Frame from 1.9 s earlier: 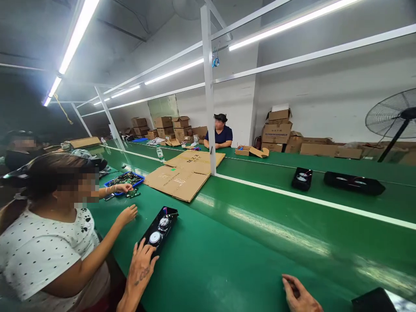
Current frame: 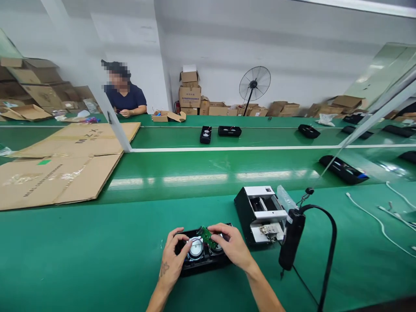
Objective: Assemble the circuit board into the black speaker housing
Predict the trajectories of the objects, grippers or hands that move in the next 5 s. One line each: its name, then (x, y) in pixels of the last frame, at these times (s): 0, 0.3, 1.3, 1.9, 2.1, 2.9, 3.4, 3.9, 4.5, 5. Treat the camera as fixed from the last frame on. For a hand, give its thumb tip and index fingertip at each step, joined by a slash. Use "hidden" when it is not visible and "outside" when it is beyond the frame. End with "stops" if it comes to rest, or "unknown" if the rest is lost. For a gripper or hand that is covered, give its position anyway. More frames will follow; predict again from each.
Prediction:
black speaker housing: (203, 250) (205, 248) (208, 247) (204, 233) (203, 235) (204, 233) (204, 234) (204, 233) (207, 248) (209, 246)
small green circuit board: (207, 237) (206, 253) hidden hidden hidden hidden hidden hidden hidden hidden
left hand: (189, 240)/(188, 243) (190, 260)/(190, 252) (190, 268)/(201, 257) (195, 248)/(186, 242) (195, 250)/(186, 241) (198, 246)/(188, 238) (197, 251)/(188, 239) (197, 245)/(189, 239) (198, 268)/(195, 264) (200, 266)/(195, 262)
right hand: (211, 235)/(204, 232) (214, 255)/(203, 257) (208, 267)/(197, 263) (200, 246)/(195, 235) (199, 249)/(194, 234) (198, 246)/(193, 233) (197, 249)/(196, 236) (196, 244)/(191, 230) (284, 237)/(296, 226) (286, 233)/(290, 234)

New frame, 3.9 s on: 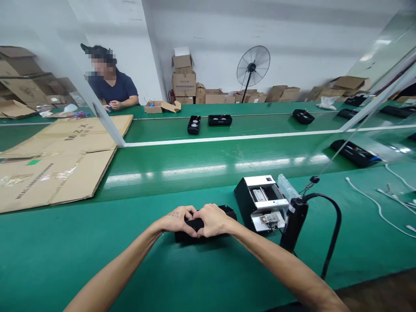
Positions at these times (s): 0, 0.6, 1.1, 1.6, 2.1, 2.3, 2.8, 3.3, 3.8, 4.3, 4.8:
black speaker housing: (204, 225) (209, 239) (210, 237) (211, 234) (212, 235) (212, 234) (212, 233) (212, 232) (211, 235) (210, 234) (214, 237)
black electric screwdriver: (293, 226) (293, 225) (295, 232) (308, 220) (305, 227) (302, 230) (344, 233) (299, 215) (264, 243) (223, 242) (218, 266)
left hand: (198, 237)/(190, 232) (200, 258)/(197, 254) (202, 256)/(197, 253) (204, 251)/(199, 251) (209, 252)/(201, 252) (208, 251)/(202, 252) (207, 249)/(201, 252) (207, 252)/(202, 250) (209, 254)/(205, 251) (209, 252)/(212, 238) (207, 248)/(214, 241)
right hand: (197, 236)/(191, 222) (286, 225)/(298, 214) (287, 221)/(291, 222) (289, 210)/(294, 212) (286, 215)/(295, 211) (281, 219)/(289, 215) (312, 215)/(325, 212) (275, 208)/(284, 205) (234, 250)/(236, 234) (199, 248)/(205, 236) (186, 265)/(193, 263)

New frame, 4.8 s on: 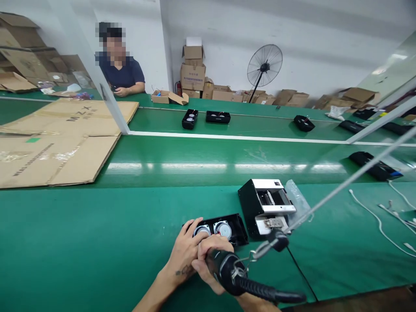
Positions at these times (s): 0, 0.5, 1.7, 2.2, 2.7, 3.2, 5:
black electric screwdriver: (222, 266) (260, 251) (301, 271) (312, 285) (313, 283) (329, 281) hidden
left hand: (207, 245)/(215, 239) (209, 255)/(206, 248) (208, 271)/(212, 272) (215, 276)/(217, 273) (225, 290)/(219, 260) (221, 247)/(224, 240) (219, 249)/(224, 244)
right hand: (191, 262)/(198, 261) (230, 244)/(233, 239) (272, 256)/(274, 251) (286, 269)/(287, 265) (286, 268)/(288, 265) (289, 256)/(295, 250) unknown

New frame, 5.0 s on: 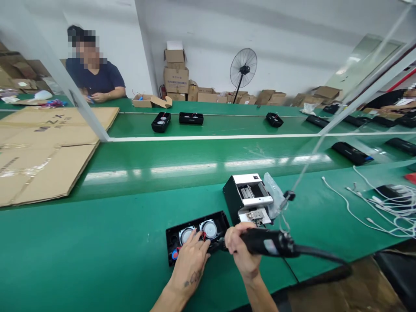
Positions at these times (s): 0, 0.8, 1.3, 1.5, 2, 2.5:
black speaker housing: (198, 237) (199, 232) (195, 223) stops
left hand: (205, 249)/(210, 243) (187, 246)/(189, 244) (184, 217)/(188, 223) stops

